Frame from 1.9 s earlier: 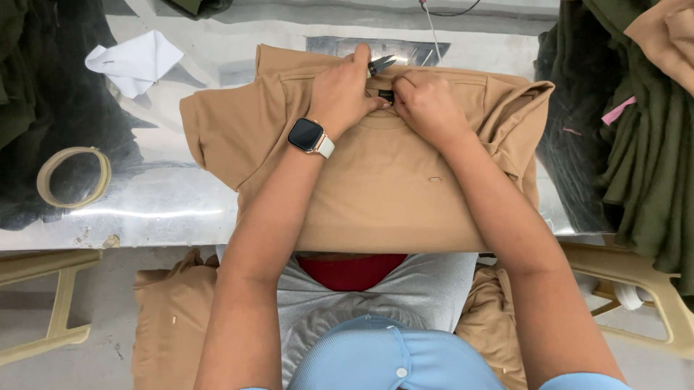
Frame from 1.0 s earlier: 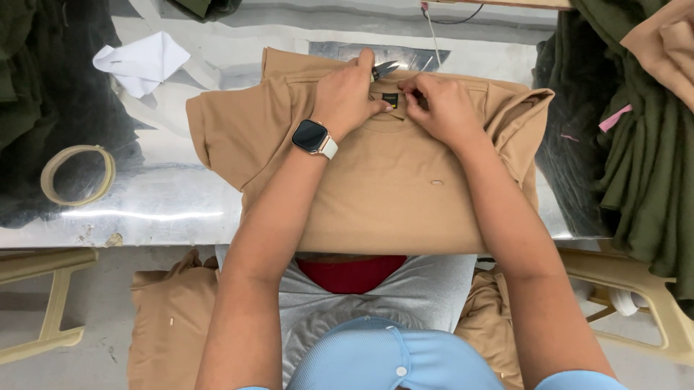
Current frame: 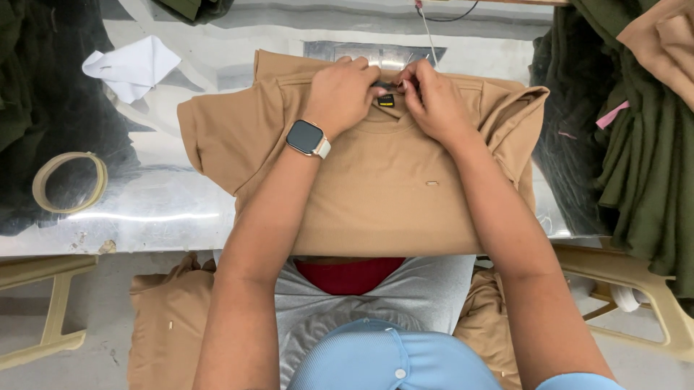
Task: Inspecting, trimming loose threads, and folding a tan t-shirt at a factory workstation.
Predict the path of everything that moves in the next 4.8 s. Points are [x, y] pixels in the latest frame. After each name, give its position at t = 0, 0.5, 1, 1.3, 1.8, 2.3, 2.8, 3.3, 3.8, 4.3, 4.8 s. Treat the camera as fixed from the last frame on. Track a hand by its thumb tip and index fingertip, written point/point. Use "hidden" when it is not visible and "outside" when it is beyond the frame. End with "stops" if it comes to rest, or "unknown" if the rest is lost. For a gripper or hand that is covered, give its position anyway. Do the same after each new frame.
black thread snips: [383, 86] [347, 47] [356, 57] [363, 65] [360, 62] [346, 58] [324, 41] [329, 42] [406, 85] [395, 74] [413, 98]
left hand: [380, 86]/[367, 83] [358, 69]/[340, 51] [363, 90]/[346, 60] [356, 93]/[358, 66] [355, 83]/[354, 65] [334, 83]/[336, 58] [313, 64]/[313, 44] [322, 65]/[317, 46] [411, 103]/[405, 81] [398, 86]/[388, 76] [385, 104]/[397, 92]
right hand: [409, 84]/[407, 81] [378, 94]/[385, 88] [373, 93]/[379, 89] [382, 98]/[381, 92] [382, 98]/[386, 91] [422, 90]/[437, 70] [446, 90]/[444, 73] [446, 90]/[433, 74] [441, 101]/[426, 80] [406, 105]/[413, 88] [410, 108]/[413, 108]

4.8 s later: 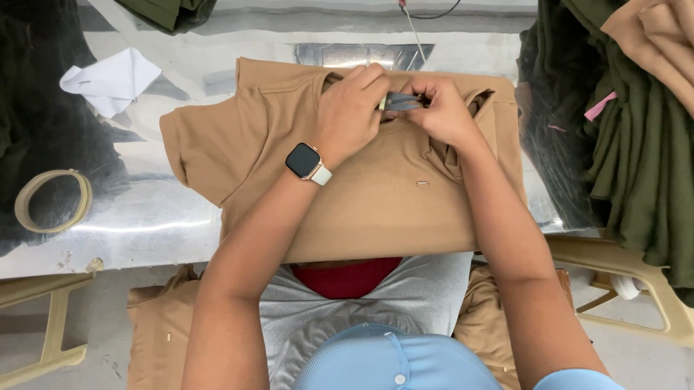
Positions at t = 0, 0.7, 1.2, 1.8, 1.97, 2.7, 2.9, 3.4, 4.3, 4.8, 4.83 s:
black thread snips: [398, 102] [382, 84] [399, 104] [387, 96] [368, 73] [378, 106] [380, 102] [379, 104] [382, 105] [379, 99] [379, 99]
left hand: [370, 108]/[382, 96] [359, 97]/[368, 84] [371, 103]/[375, 98] [366, 100]/[370, 93] [379, 85]/[357, 65] [379, 108]/[370, 103] [380, 105]/[370, 103] [381, 106]/[371, 103] [382, 106]/[378, 103] [377, 102]/[376, 105] [378, 101]/[376, 104]
right hand: [396, 111]/[399, 112] [386, 116]/[394, 118] [389, 119]/[395, 119] [388, 121]/[402, 121] [387, 118]/[392, 118] [387, 123]/[386, 118] [387, 123]/[388, 120] [386, 123]/[389, 120] [388, 123]/[388, 116] [391, 113]/[394, 115] [391, 113]/[394, 115]

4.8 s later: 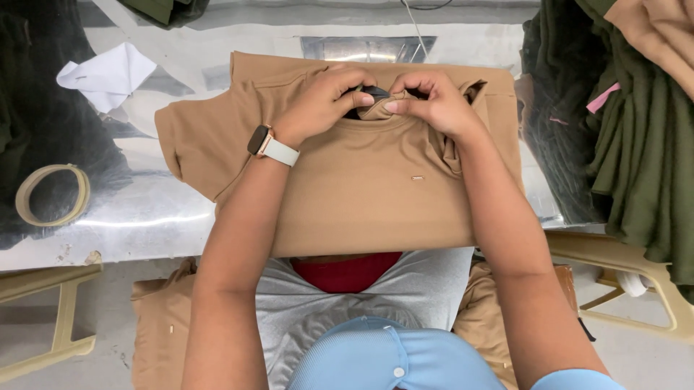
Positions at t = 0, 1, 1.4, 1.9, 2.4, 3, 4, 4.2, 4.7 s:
black thread snips: [373, 92] [392, 99] [365, 79] [375, 97] stops
left hand: [371, 95]/[370, 97] [363, 99]/[369, 94] [369, 83]/[355, 80] [375, 100]/[369, 92] [375, 101]/[363, 94] [380, 100]/[368, 95] stops

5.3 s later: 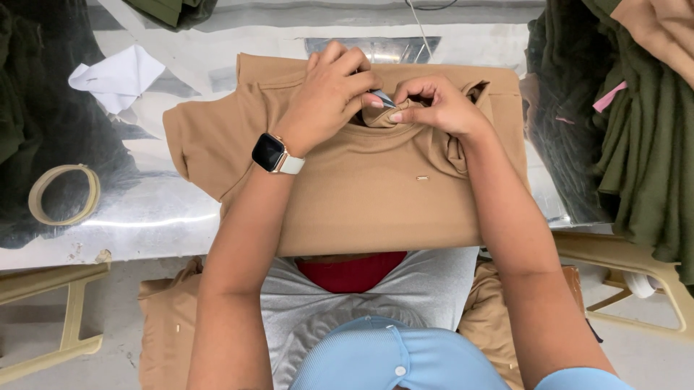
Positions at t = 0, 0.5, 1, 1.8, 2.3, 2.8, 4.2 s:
black thread snips: [381, 97] [384, 101] [379, 96] [329, 65] [329, 69] [338, 81] [326, 78]
left hand: [384, 100]/[376, 92] [386, 101]/[375, 94] [382, 97]/[370, 91] [333, 96]/[329, 76] [336, 82]/[340, 75] [349, 93]/[349, 80] [346, 85]/[344, 87]
right hand: [390, 118]/[397, 117] [390, 118]/[396, 117] [390, 118]/[395, 118] [361, 101]/[372, 71] [376, 82]/[392, 106] [383, 80]/[400, 105] [377, 107]/[399, 109]

